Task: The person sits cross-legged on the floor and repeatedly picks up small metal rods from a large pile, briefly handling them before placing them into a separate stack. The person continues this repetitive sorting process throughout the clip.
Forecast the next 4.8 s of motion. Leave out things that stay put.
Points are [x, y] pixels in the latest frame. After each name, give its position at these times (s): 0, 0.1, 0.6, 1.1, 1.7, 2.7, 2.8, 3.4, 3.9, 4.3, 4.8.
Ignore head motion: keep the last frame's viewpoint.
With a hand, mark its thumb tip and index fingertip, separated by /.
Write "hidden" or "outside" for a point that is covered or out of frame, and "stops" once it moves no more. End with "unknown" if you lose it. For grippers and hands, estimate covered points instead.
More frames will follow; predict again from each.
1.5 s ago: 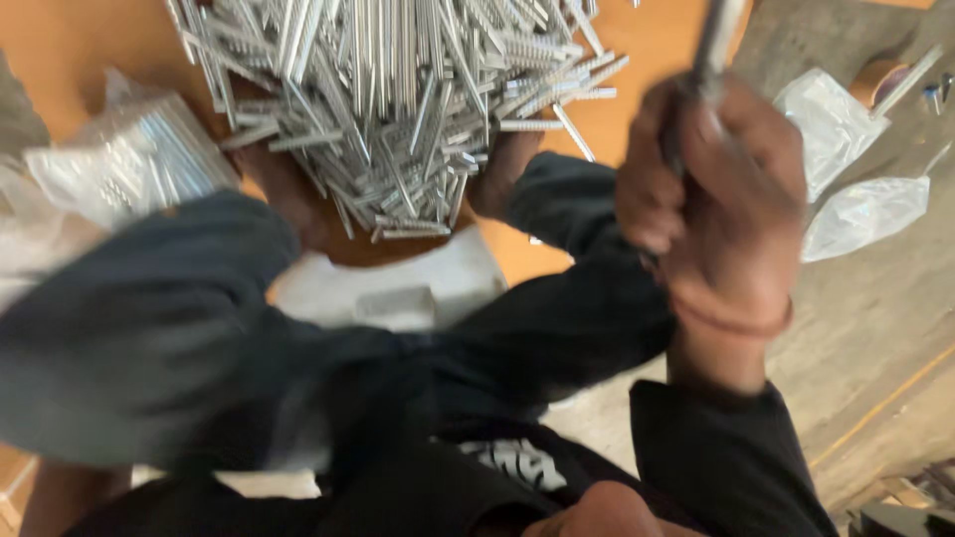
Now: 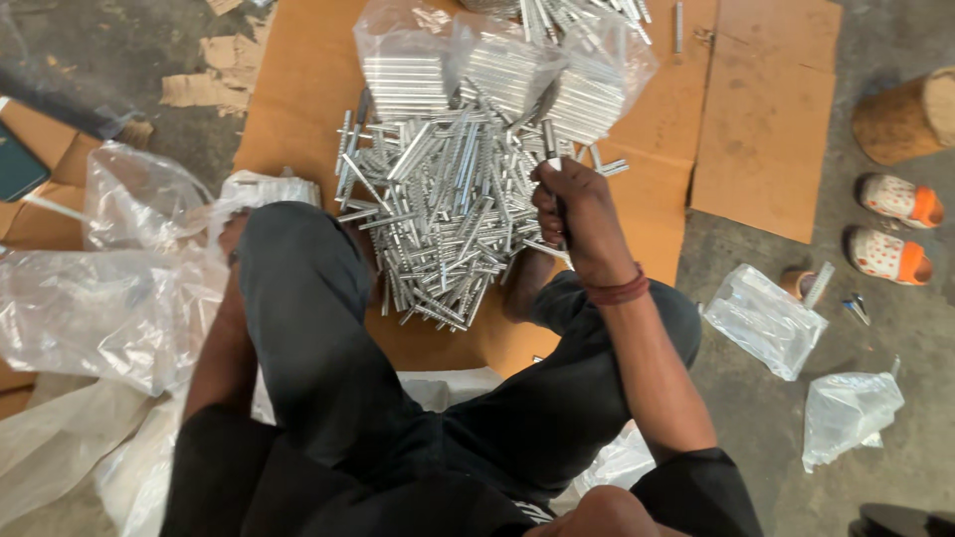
dark steel hand tool: [554, 167] [558, 172] [481, 187] [474, 239] [472, 255] [517, 200] [515, 198] [485, 226] [481, 213] [487, 233] [497, 223]
ribbed silver metal rod: hidden hidden [324, 85] [402, 169] [389, 160] hidden hidden hidden hidden hidden hidden
ribbed silver metal rod: hidden hidden hidden hidden hidden hidden hidden [322, 181] [432, 200] [446, 218] [442, 230]
left hand: [274, 216]/[251, 214] [258, 219]/[237, 219] [346, 111]/[336, 84] [415, 173]/[410, 160] [411, 173]/[410, 160] [293, 218]/[273, 210] [292, 215]/[267, 207] [315, 169]/[324, 178] [430, 203]/[446, 195] [447, 218]/[459, 198] [445, 228]/[462, 215]
right hand: [547, 167]/[545, 186] [551, 174]/[548, 193] [473, 191]/[479, 202] [465, 241]/[477, 245] [486, 247]/[480, 270] [519, 199]/[509, 220] [516, 199]/[507, 220] [484, 228]/[484, 244] [484, 227]/[486, 238] [486, 237]/[486, 224] [512, 241]/[506, 221]

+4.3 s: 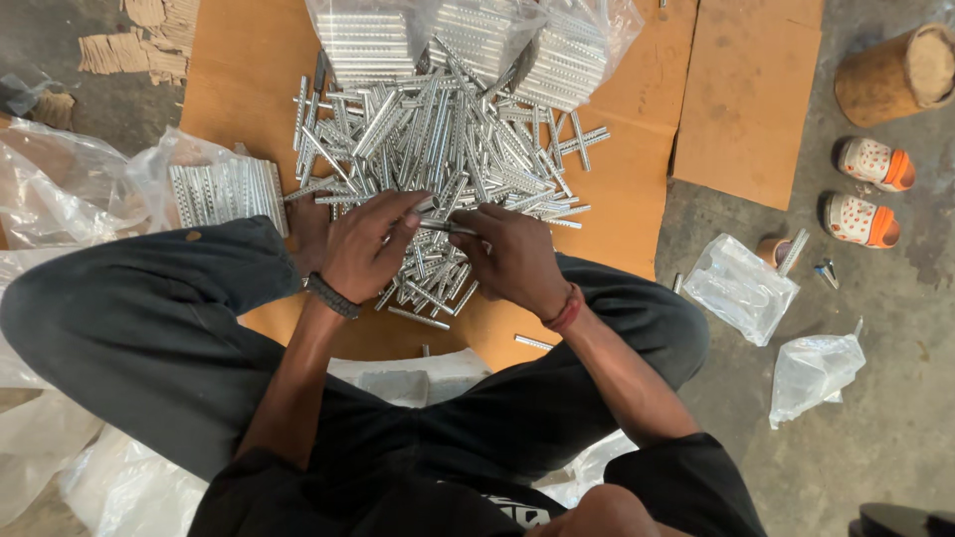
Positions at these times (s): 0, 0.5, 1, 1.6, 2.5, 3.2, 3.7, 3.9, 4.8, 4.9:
dark steel hand tool: [455, 230] [466, 218] [513, 229] [505, 222] [476, 248] [478, 250] [477, 257] [479, 255] [471, 257] [471, 259]
left hand: [410, 214]/[423, 190] [410, 223]/[428, 207] [416, 240]/[421, 238] [221, 182]/[208, 174] [253, 198]/[226, 178] [307, 204]/[302, 193] [319, 201]/[283, 184] [325, 193]/[278, 174] [287, 200]/[280, 184] [275, 186]/[268, 173]
right hand: [454, 235]/[454, 220] [483, 238]/[476, 215] [518, 239]/[525, 237] [518, 229]/[538, 234] [486, 254]/[508, 253] [490, 273]/[505, 259] [486, 264]/[507, 266] stops

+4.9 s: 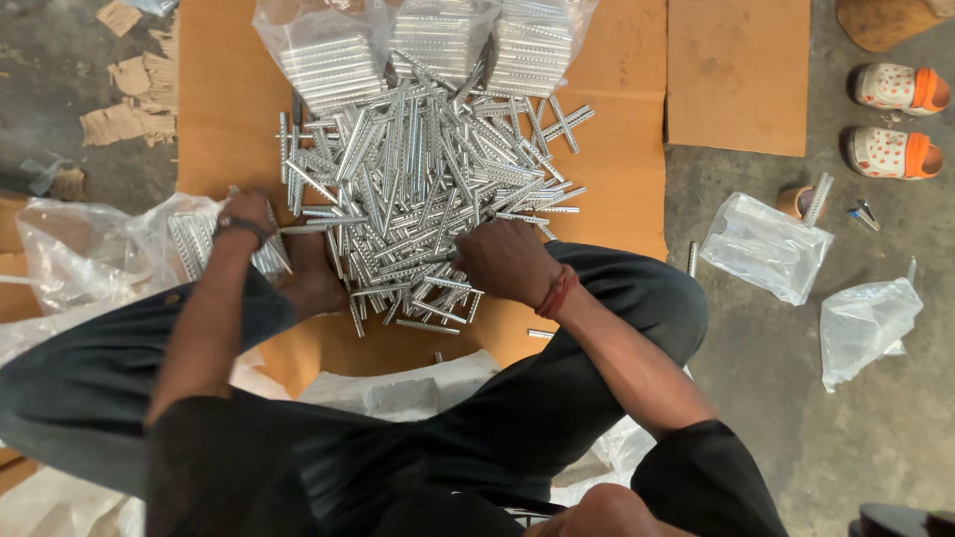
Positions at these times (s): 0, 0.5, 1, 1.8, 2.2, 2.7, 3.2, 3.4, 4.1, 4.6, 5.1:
dark steel hand tool: [448, 257] [453, 253] [422, 247] [417, 264] [418, 296] [422, 290] [422, 265] [423, 255] [426, 258] [421, 289] [411, 295]
ribbed silver metal rod: hidden [319, 212] [347, 207] [340, 216] [360, 225] hidden hidden hidden hidden hidden hidden
ribbed silver metal rod: hidden hidden hidden hidden hidden hidden [232, 168] [309, 201] [350, 211] [340, 215] [374, 252]
left hand: [270, 220]/[262, 209] [303, 215]/[323, 204] [374, 225]/[383, 216] [344, 216]/[349, 211] [354, 205]/[363, 214] [213, 227]/[177, 219] [219, 190]/[228, 204] [295, 212]/[305, 211] [387, 232]/[389, 216] [332, 220]/[349, 204] [350, 223]/[353, 222]
right hand: [461, 262]/[479, 261] [467, 267]/[483, 257] [422, 251]/[444, 258] [414, 265]/[431, 275] [413, 283]/[414, 309] [413, 273]/[418, 296] [419, 252]/[424, 279] [424, 251]/[429, 277] [421, 265]/[437, 267] [413, 273]/[416, 297] [411, 299]/[434, 298]

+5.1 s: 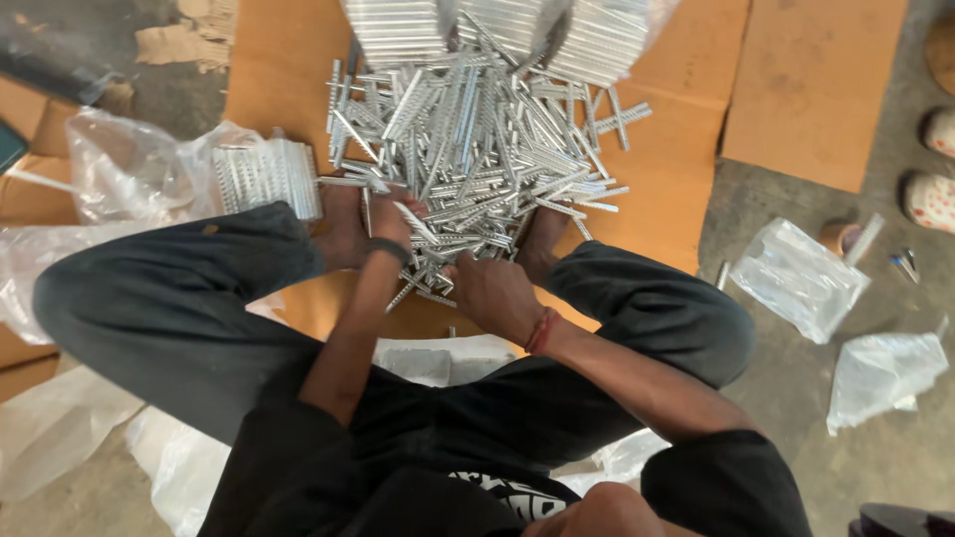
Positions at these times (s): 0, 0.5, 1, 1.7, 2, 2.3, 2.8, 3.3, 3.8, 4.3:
dark steel hand tool: [449, 268] [448, 274] [450, 246] [470, 214] [501, 180] [490, 193] [492, 231] [510, 222] [494, 237] [485, 218]
ribbed silver metal rod: hidden hidden [267, 108] [397, 133] [422, 188] [429, 193] [435, 220] hidden hidden hidden
left hand: [390, 184]/[393, 184] [253, 155]/[228, 145] [258, 121]/[245, 123] [401, 177]/[410, 152] [440, 189]/[443, 179] [449, 196]/[447, 186] [467, 226]/[439, 218] [377, 167]/[374, 158] [248, 160]/[242, 161] [238, 118]/[241, 96]
right hand: [448, 272]/[470, 275] [451, 271]/[473, 276] [454, 251]/[477, 258] [474, 224]/[493, 238] [500, 195]/[509, 185] [489, 206]/[502, 192] [493, 234]/[516, 257] [519, 236]/[544, 238] [504, 244]/[527, 245] [494, 229]/[511, 232]

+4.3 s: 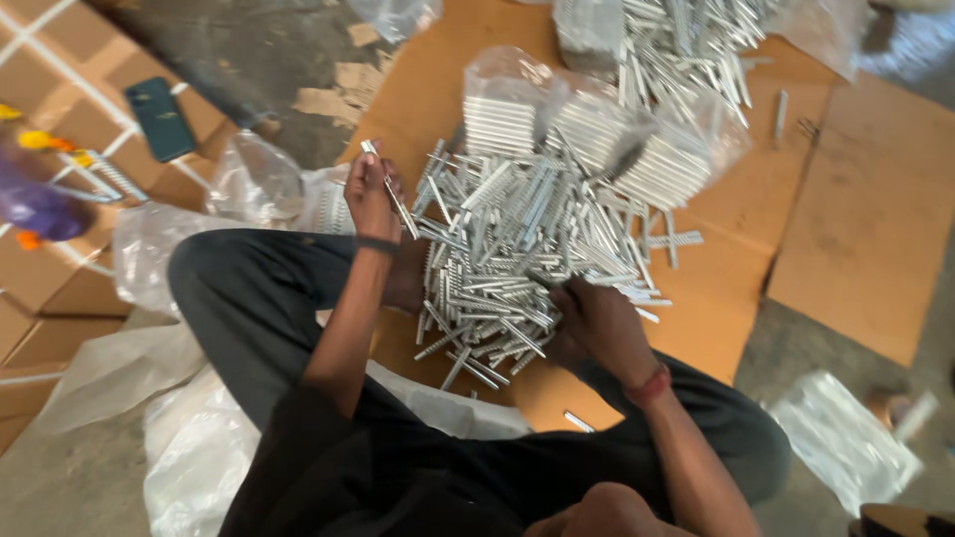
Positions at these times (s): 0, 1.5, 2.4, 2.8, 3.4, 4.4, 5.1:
dark steel hand tool: [549, 285] [596, 273] [572, 277] [529, 284] [520, 318] [525, 288] [538, 278]
ribbed silver metal rod: hidden hidden [334, 191] [444, 218] [478, 247] hidden hidden
ribbed silver metal rod: hidden hidden hidden hidden hidden [337, 193] [496, 264]
left hand: [370, 162]/[377, 148] [497, 279]/[497, 279] [344, 201]/[332, 189] [427, 202]/[437, 203] [449, 216]/[471, 231] [349, 205]/[339, 194] [512, 266]/[515, 255]
right hand: [555, 295]/[568, 304] [600, 285]/[612, 284] [575, 287]/[587, 288] [536, 296]/[543, 298] [519, 303]/[512, 322] [532, 295]/[524, 314] [536, 287]/[543, 281]

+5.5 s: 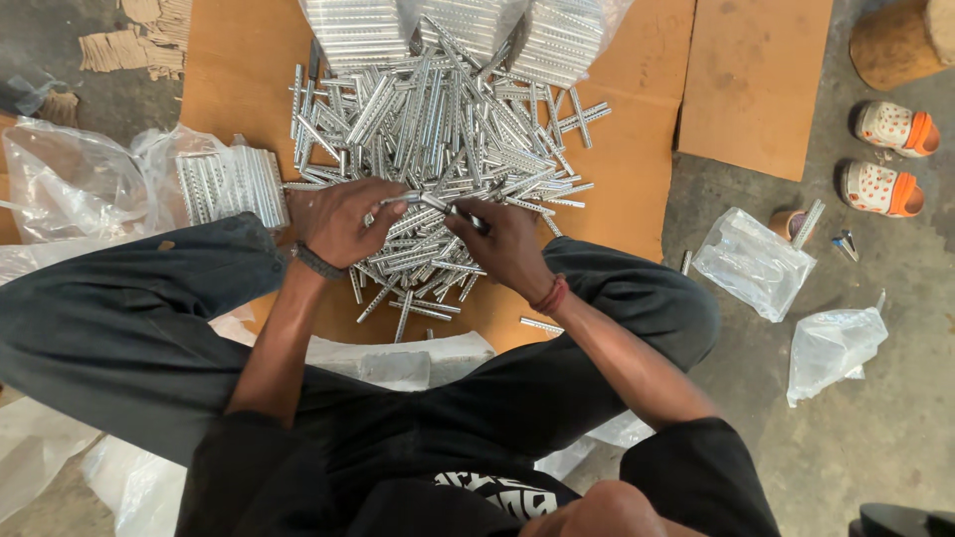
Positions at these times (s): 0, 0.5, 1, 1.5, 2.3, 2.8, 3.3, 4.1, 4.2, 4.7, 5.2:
dark steel hand tool: [452, 210] [449, 242] [474, 204] [448, 224] [438, 225] [429, 233] [437, 233] [441, 219] [438, 220] [433, 226] [426, 215]
ribbed silver metal rod: [388, 204] [412, 239] hidden hidden hidden hidden hidden hidden hidden hidden hidden
ribbed silver metal rod: hidden hidden hidden hidden [204, 131] [345, 180] [361, 198] hidden hidden hidden hidden
left hand: [404, 206]/[404, 193] [424, 236]/[409, 239] [286, 163]/[286, 150] [223, 181]/[184, 181] [228, 140]/[202, 126] [319, 162]/[339, 158] [323, 185]/[339, 177] [241, 167]/[216, 152] [212, 170]/[185, 158] [220, 178]/[194, 185] [260, 128]/[289, 126]
right hand: [452, 222]/[455, 208] [459, 248]/[465, 248] [477, 214]/[485, 200] [464, 238]/[474, 234] [448, 240]/[452, 231] [435, 245]/[449, 243] [430, 243]/[448, 241] [451, 222]/[449, 247] [449, 224]/[446, 248] [444, 226]/[442, 250] [435, 224]/[441, 243]

